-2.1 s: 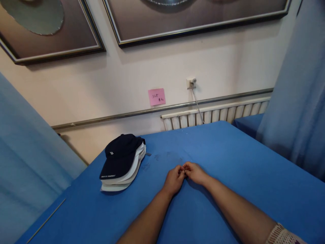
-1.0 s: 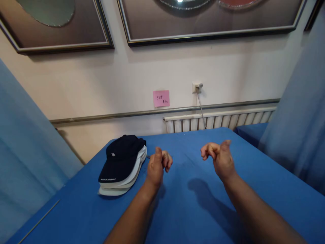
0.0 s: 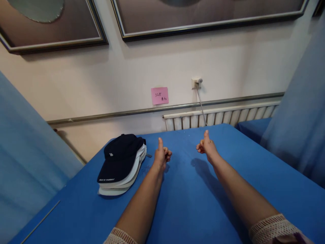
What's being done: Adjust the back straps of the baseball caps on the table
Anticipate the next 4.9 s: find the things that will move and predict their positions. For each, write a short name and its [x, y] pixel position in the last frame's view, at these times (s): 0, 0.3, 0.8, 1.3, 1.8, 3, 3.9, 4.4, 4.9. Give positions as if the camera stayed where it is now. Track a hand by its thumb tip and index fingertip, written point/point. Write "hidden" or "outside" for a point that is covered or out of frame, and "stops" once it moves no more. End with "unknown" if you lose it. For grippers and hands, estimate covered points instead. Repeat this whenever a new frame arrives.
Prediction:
dark navy baseball cap: [120, 156] [120, 156] [120, 156] [120, 156] [120, 156] [120, 156] [140, 140] [179, 165] [179, 160]
left hand: [160, 138]/[165, 154] [161, 140]/[165, 155] [167, 154]/[168, 170] [130, 167]/[124, 167] [122, 168]/[102, 171] [138, 177]/[137, 175] [136, 154]/[136, 153] [167, 143]/[167, 145] [164, 146]/[162, 144]
right hand: [206, 131]/[203, 146] [204, 132]/[202, 147] [200, 145]/[199, 161] [191, 164]/[190, 172] [188, 167]/[189, 175] [189, 171]/[189, 176] [191, 164]/[191, 167] [208, 153]/[206, 155] [197, 162]/[197, 159]

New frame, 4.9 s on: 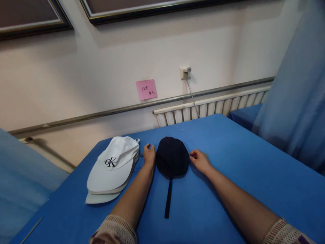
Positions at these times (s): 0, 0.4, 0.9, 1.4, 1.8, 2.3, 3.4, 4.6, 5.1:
dark navy baseball cap: [172, 157] [171, 155] [166, 154] [166, 154] [166, 154] [167, 157] stops
left hand: [154, 145]/[152, 143] [179, 182]/[184, 171] [168, 167]/[170, 167] [167, 167]/[165, 176] [165, 172]/[168, 169] [167, 196]/[177, 193] [167, 179]/[168, 179] [169, 183]/[170, 184] [169, 181]/[170, 184]
right hand: [190, 157]/[190, 155] [188, 158]/[188, 156] [182, 173]/[178, 169] [175, 174]/[172, 171] [176, 175]/[174, 174] [178, 175]/[175, 175] [175, 178]/[175, 176] [176, 182]/[175, 180] [176, 182]/[175, 180]

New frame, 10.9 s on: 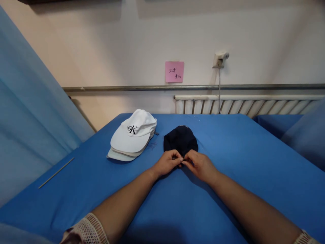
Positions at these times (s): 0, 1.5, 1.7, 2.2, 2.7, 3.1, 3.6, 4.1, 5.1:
left hand: [185, 160]/[181, 161] [183, 157]/[180, 159] [183, 157]/[180, 160] [183, 158]/[180, 160] [182, 157]/[178, 159] [181, 156]/[179, 155] [183, 160]/[181, 158] [183, 161]/[184, 158] [179, 161]/[182, 153]
right hand: [184, 162]/[184, 161] [186, 160]/[187, 157] [186, 161]/[186, 156] [183, 164]/[187, 159] [186, 163]/[183, 160] [187, 157]/[186, 152] stops

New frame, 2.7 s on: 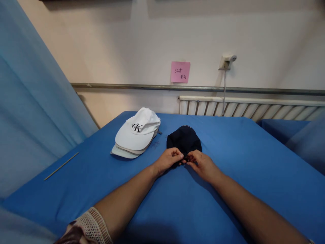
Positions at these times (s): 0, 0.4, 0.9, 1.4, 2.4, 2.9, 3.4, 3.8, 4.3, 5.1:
left hand: [186, 156]/[182, 158] [185, 155]/[183, 155] [187, 159]/[184, 157] [187, 161]/[187, 158] [183, 160]/[186, 153] [184, 160]/[187, 157] [172, 147]/[176, 145] [178, 157]/[181, 153] [184, 160]/[186, 153] [190, 160]/[190, 157]
right hand: [189, 163]/[187, 159] [191, 157]/[190, 152] [189, 161]/[189, 155] [189, 161]/[189, 155] [190, 156]/[190, 153] [188, 161]/[188, 157] [191, 153]/[191, 153] [194, 151]/[194, 151] stops

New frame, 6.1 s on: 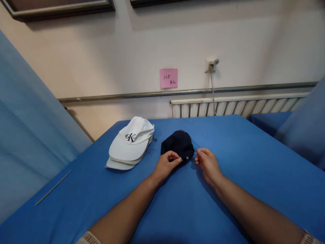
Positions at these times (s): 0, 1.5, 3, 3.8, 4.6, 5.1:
left hand: [184, 159]/[180, 160] [184, 161]/[180, 162] [183, 161]/[181, 154] [183, 162]/[180, 158] [178, 156]/[180, 154] [178, 157]/[180, 156]
right hand: [196, 150]/[197, 153] [187, 157]/[189, 159] [185, 161]/[186, 163] [191, 154]/[190, 159] [185, 161]/[185, 154] [182, 165]/[182, 157]

